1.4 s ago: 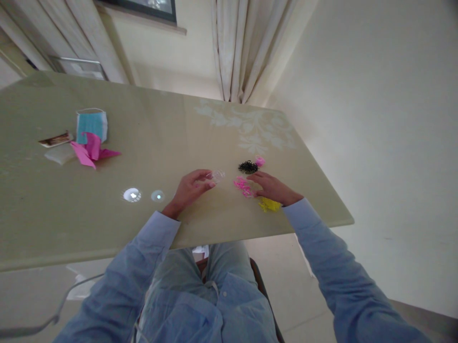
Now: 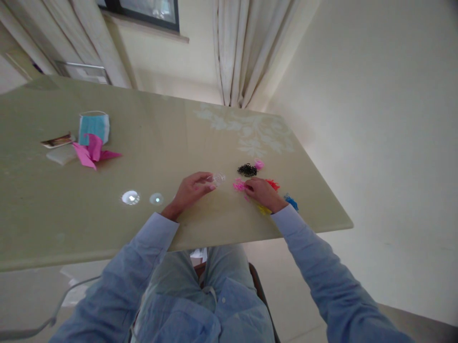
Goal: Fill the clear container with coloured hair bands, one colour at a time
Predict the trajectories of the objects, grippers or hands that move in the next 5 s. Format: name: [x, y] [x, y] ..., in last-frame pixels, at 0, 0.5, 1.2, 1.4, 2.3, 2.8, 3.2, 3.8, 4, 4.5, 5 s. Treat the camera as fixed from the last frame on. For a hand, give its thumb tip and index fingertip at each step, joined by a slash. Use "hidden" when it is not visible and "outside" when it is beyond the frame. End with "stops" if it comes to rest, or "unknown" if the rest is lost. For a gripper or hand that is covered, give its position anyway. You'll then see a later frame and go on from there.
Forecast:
clear plastic container: [214, 181] [216, 184] [214, 186] [217, 186] [216, 188] [215, 189] stops
bunch of pink hair bands: [245, 186] [256, 179] [252, 189] [252, 188] [227, 182] [225, 186] [223, 186] [224, 188] [225, 188] [203, 208] [203, 207]
left hand: [216, 186]/[213, 179] [217, 189]/[214, 180] [216, 192]/[215, 181] [216, 193]/[215, 182] [219, 193]/[217, 184] [220, 193]/[217, 185] stops
right hand: [246, 188]/[246, 191] [255, 179]/[255, 177] [250, 186]/[247, 186] [249, 185]/[247, 183] [227, 181]/[223, 181] [226, 184]/[224, 188] [225, 184]/[224, 186] [227, 183]/[225, 186] [227, 183]/[224, 186] [231, 183]/[225, 187] [230, 181]/[225, 184]

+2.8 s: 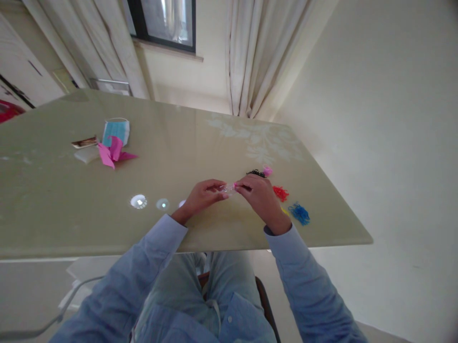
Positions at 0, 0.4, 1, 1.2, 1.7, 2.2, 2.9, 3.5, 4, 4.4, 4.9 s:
bunch of pink hair bands: [235, 187] [233, 187] [235, 187] [235, 187] [214, 205] [214, 204] [216, 202] [215, 204] [214, 202] stops
right hand: [235, 186]/[233, 191] [234, 186]/[233, 189] [236, 186]/[234, 188] [236, 186]/[233, 189] [240, 186]/[234, 190] [240, 183]/[234, 186] [243, 187]/[240, 182] [267, 198]/[267, 201] [253, 200]/[255, 188] [247, 195]/[247, 194] [251, 189]/[249, 191]

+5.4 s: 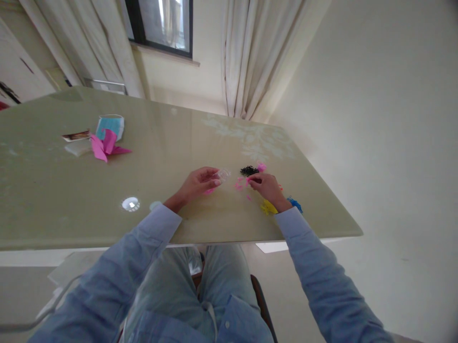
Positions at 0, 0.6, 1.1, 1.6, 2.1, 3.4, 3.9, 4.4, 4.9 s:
clear plastic container: [218, 180] [218, 179] [218, 179] [219, 180] [219, 182] [218, 183] [223, 185] [233, 197] [280, 183]
bunch of pink hair bands: [248, 181] [250, 178] [253, 176] [253, 178] [233, 173] [220, 177] hidden hidden hidden
left hand: [221, 182]/[219, 174] [220, 182]/[219, 174] [220, 182]/[219, 174] [221, 183]/[220, 175] [221, 185]/[221, 177] [222, 184]/[221, 177] [221, 187]/[223, 172] [230, 197]/[234, 182] [240, 188]/[239, 183]
right hand: [249, 181]/[246, 181] [247, 179]/[247, 180] [251, 178]/[251, 176] [251, 181]/[251, 178] [231, 174]/[229, 173] [232, 174]/[228, 175] [228, 191]/[230, 177] [234, 198]/[237, 190] [280, 183]/[283, 175]

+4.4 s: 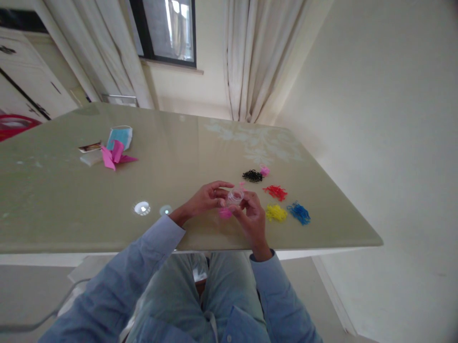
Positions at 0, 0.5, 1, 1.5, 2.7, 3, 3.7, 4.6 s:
clear plastic container: [232, 203] [281, 188] [278, 181] [279, 182] stops
left hand: [227, 203]/[234, 188] [242, 193]/[241, 188] [244, 194]/[239, 179] [240, 185]/[239, 188] [247, 193]/[247, 195] [245, 195]/[241, 185] [240, 193]/[245, 185] [244, 188]/[243, 191]
right hand: [232, 205]/[236, 196] [280, 188]/[284, 180] [276, 181]/[278, 171] [279, 177]/[280, 172] [277, 178]/[277, 173] [279, 179]/[278, 173] [277, 179]/[277, 173] [275, 180]/[276, 176]

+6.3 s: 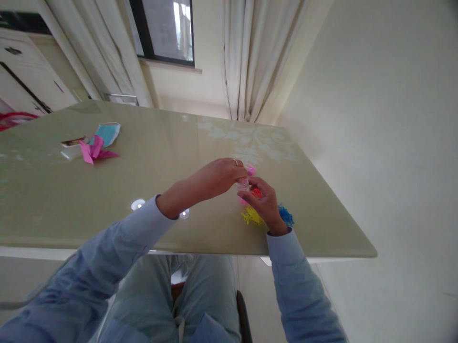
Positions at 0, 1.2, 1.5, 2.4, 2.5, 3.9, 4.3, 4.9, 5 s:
clear plastic container: [244, 191] [231, 186] [206, 179] [205, 180] [205, 182] [210, 187] [204, 179] [209, 180] [208, 179]
small clump of pink hair bands: hidden hidden [221, 191] [231, 187] [227, 190] hidden hidden hidden hidden
left hand: [241, 178]/[242, 185] [229, 200]/[229, 180] [205, 187]/[205, 173] [202, 188]/[203, 176] [202, 190]/[204, 177] [207, 198]/[209, 184] [205, 188]/[208, 177] [209, 187]/[210, 178] [208, 186]/[209, 177]
right hand: [238, 192]/[243, 182] [232, 193]/[233, 178] [228, 189]/[226, 181] [225, 187]/[230, 192] [220, 191]/[225, 195] [212, 198]/[216, 186] [214, 195]/[218, 178] [224, 196]/[225, 187] [225, 196]/[226, 188]

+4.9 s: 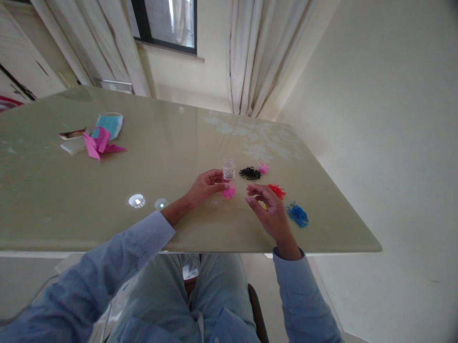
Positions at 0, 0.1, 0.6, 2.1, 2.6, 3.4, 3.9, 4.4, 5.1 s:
clear plastic container: [229, 179] [228, 179] [231, 184] [270, 182] [271, 185] [264, 186] [259, 188] stops
bunch of black hair bands: [247, 173] [247, 173] [247, 173] [248, 172] [245, 170] [251, 161] [254, 169] [255, 175] [254, 177]
left hand: [231, 187]/[229, 177] [230, 186]/[228, 176] [232, 190]/[230, 182] [249, 176]/[246, 173] [246, 172]/[245, 172] [256, 164]/[250, 164] [255, 170]/[255, 172] [249, 175]/[249, 180] [248, 173]/[252, 181]
right hand: [248, 196]/[247, 187] [249, 197]/[248, 188] [266, 204]/[265, 197] [268, 188]/[271, 178] [271, 188]/[271, 180] [263, 191]/[265, 182] [257, 193]/[259, 184] stops

